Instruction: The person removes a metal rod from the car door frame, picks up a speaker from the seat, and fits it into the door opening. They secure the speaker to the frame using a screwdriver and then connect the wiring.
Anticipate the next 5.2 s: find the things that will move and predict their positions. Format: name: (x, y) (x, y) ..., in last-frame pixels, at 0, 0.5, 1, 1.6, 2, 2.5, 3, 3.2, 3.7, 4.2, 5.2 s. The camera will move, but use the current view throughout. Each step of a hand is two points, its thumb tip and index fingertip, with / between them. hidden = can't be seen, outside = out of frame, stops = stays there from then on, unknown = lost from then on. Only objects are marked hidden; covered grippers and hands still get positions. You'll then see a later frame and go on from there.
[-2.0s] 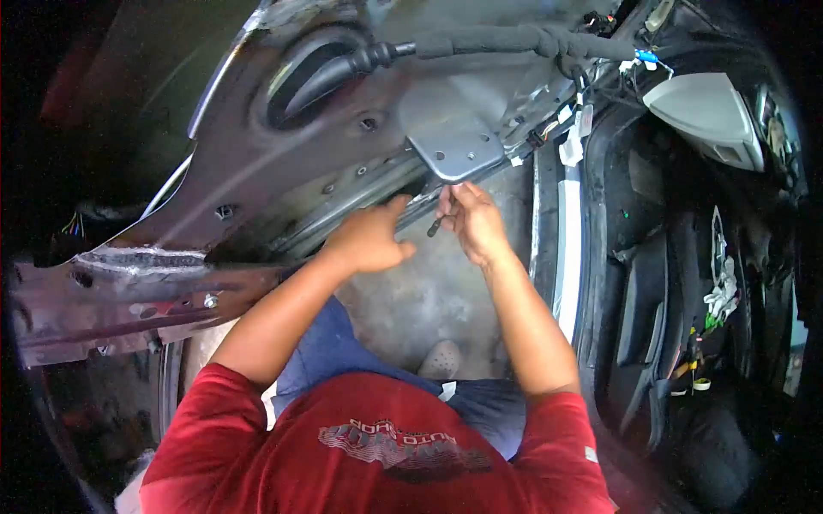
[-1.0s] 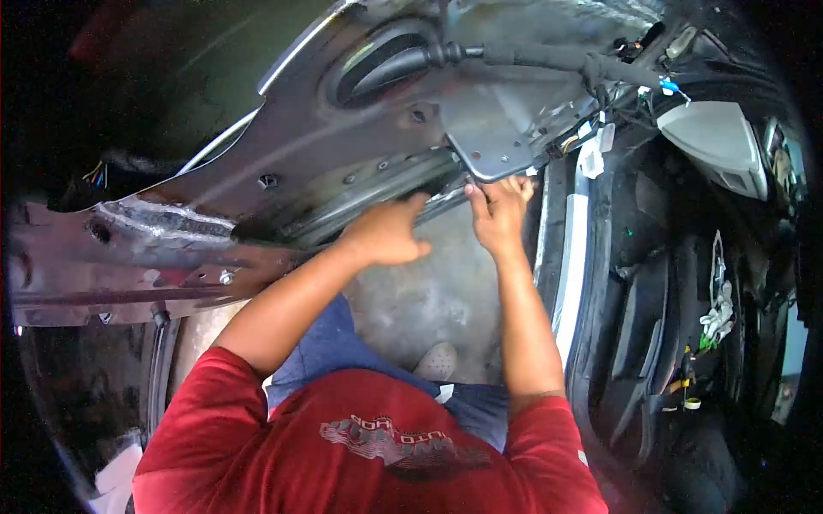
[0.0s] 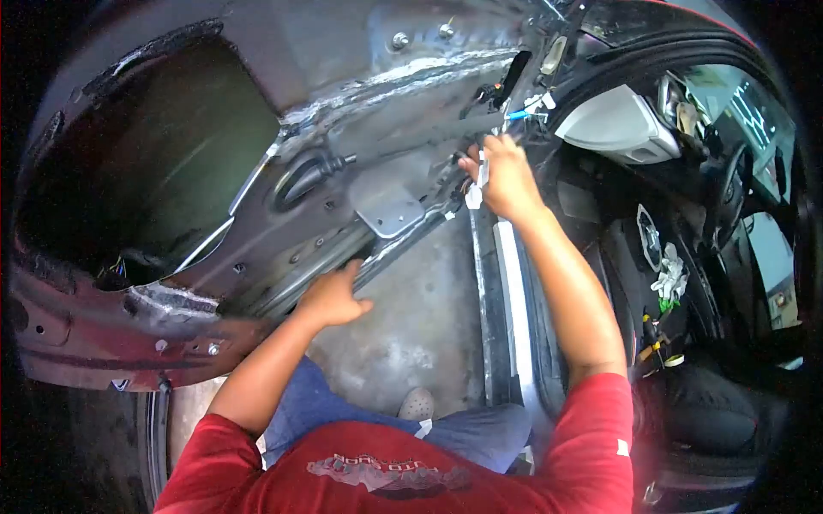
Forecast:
right hand: (462, 165)/(473, 159) (470, 155)/(459, 167) (471, 156)/(467, 171) (468, 155)/(467, 168) (478, 186)/(476, 197) (645, 281)/(645, 290) (660, 316)/(664, 319) (668, 308)/(672, 309) (652, 234)/(667, 222) (650, 229)/(660, 227) (665, 241)/(663, 235)

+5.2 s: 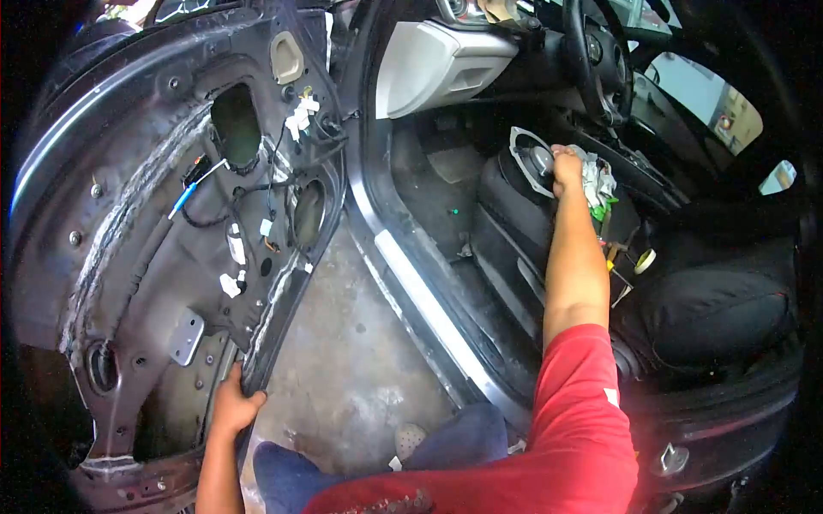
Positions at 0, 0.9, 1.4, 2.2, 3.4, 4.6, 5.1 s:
left hand: (261, 397)/(238, 363) (262, 395)/(240, 363) (260, 395)/(238, 363) (260, 396)/(238, 363) (260, 391)/(240, 362) (416, 383)/(404, 356) (388, 492)/(388, 470)
right hand: (555, 150)/(549, 144) (568, 161)/(562, 155) (554, 164)/(554, 166) (550, 175)/(553, 172) (550, 161)/(556, 168) (597, 223)/(595, 226) (585, 233)/(580, 234)

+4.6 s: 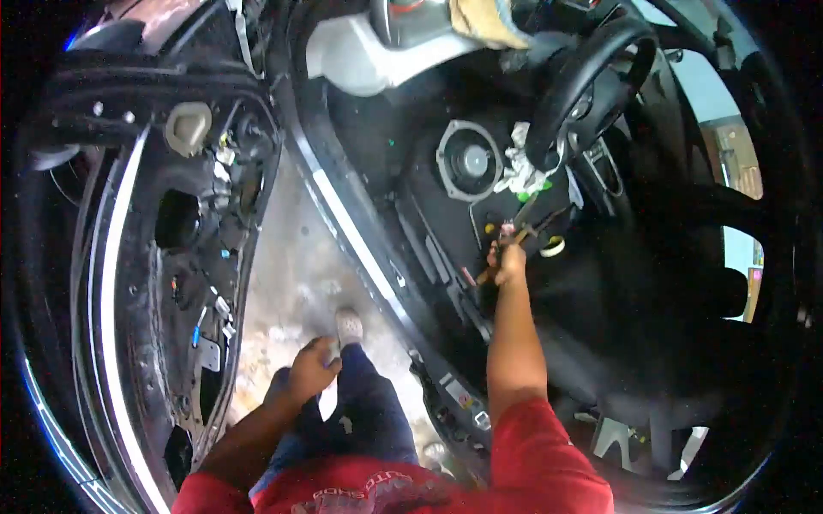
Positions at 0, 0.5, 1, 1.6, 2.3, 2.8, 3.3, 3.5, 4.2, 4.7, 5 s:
black and yellow screwdriver: (492, 239) (492, 239) (492, 239) (492, 239) (492, 239) (499, 250) (441, 297) (405, 308) (377, 302) (353, 281) (323, 255)
small screw: hidden hidden hidden hidden (390, 302) hidden hidden hidden (325, 265) (309, 248) (294, 221)
left hand: (339, 362)/(332, 340) (331, 395)/(330, 380) (326, 391)/(323, 379) (328, 385)/(326, 372) (379, 294)/(393, 299) (368, 318)/(372, 314) (357, 304)/(362, 301) (343, 293)/(347, 289) (318, 257)/(331, 257) (301, 237)/(314, 235) (279, 204)/(301, 189)
right hand: (501, 236)/(500, 235) (496, 224)/(493, 220) (502, 219)/(498, 211) (507, 216)/(501, 212) (403, 303)/(405, 297) (498, 256)/(510, 248) (431, 316)/(434, 292) (392, 340)/(391, 314) (387, 338)/(391, 320) (378, 314)/(372, 304) (335, 291)/(331, 274)

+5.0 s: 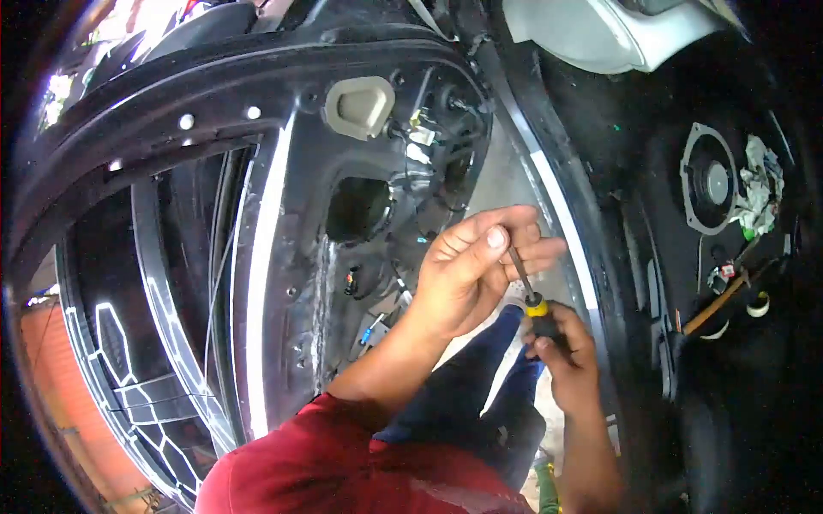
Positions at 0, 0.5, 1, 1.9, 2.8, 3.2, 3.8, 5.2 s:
black and yellow screwdriver: (540, 317) (567, 220) (546, 161) (482, 66) (479, 58) (476, 31) (485, 18) outside
small screw: (509, 245) (478, 96) (436, 32) outside outside outside outside hidden
left hand: (491, 233)/(525, 212) (475, 70)/(470, 20) outside outside outside outside outside outside
right hand: (539, 337)/(541, 309) (571, 254)/(567, 215) (553, 195)/(553, 156) (498, 95)/(496, 67) (494, 86)/(496, 59) (491, 60)/(494, 38) (503, 49)/(503, 28) (500, 35)/(500, 6)

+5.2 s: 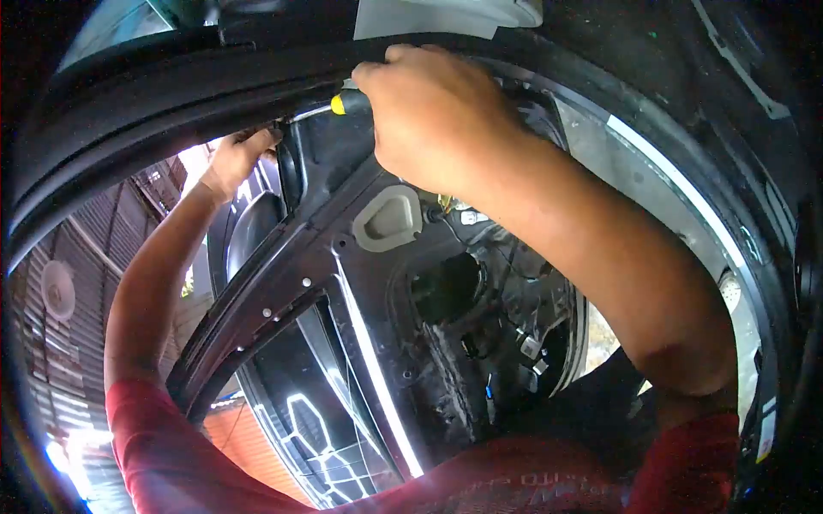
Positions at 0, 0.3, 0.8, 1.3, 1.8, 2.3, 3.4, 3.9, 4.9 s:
black and yellow screwdriver: (351, 102) (345, 102) (339, 105) (345, 105) (360, 109) (390, 115) (368, 98) (349, 96) (346, 98)
right hand: (393, 113)/(373, 85) (387, 114)/(369, 86) (376, 117)/(366, 96) (383, 116)/(370, 89) (400, 116)/(387, 89) (433, 122)/(417, 94) (416, 105)/(392, 78) (397, 102)/(376, 77) (390, 98)/(369, 77)

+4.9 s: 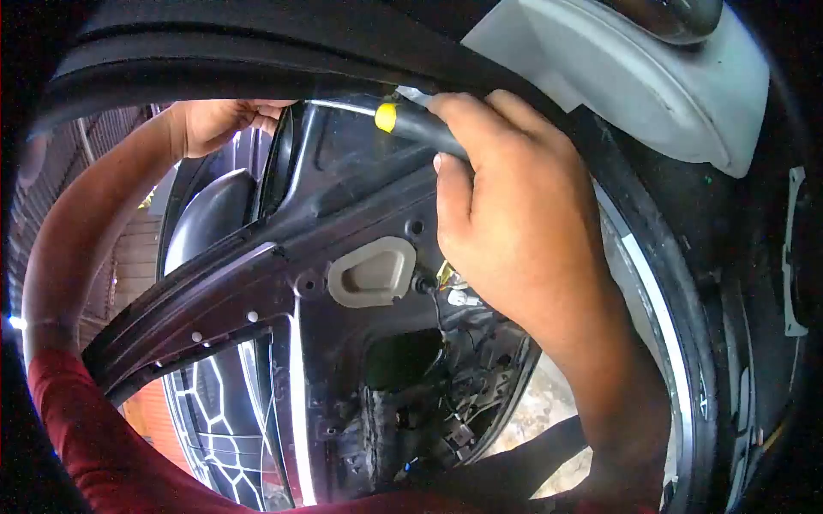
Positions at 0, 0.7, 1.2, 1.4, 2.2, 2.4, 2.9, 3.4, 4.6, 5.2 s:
black and yellow screwdriver: (405, 122) (361, 113) (373, 125) (357, 119) (375, 129) (348, 140) (355, 134) (367, 134) (379, 128) (366, 123)
left hand: (283, 95)/(299, 106) (292, 92)/(304, 91) (299, 93)/(308, 93) (298, 92)/(309, 91) (297, 93)/(305, 94) (300, 92)/(308, 94) (301, 91)/(304, 94) (299, 92)/(314, 93) (301, 89)/(315, 87) (296, 91)/(313, 86)
right hand: (462, 154)/(451, 111) (412, 100)/(469, 58) (428, 133)/(478, 100) (397, 97)/(454, 105) (421, 90)/(451, 126) (378, 145)/(431, 109) (403, 158)/(424, 109) (400, 151)/(427, 132) (430, 131)/(458, 105) (425, 157)/(442, 108)

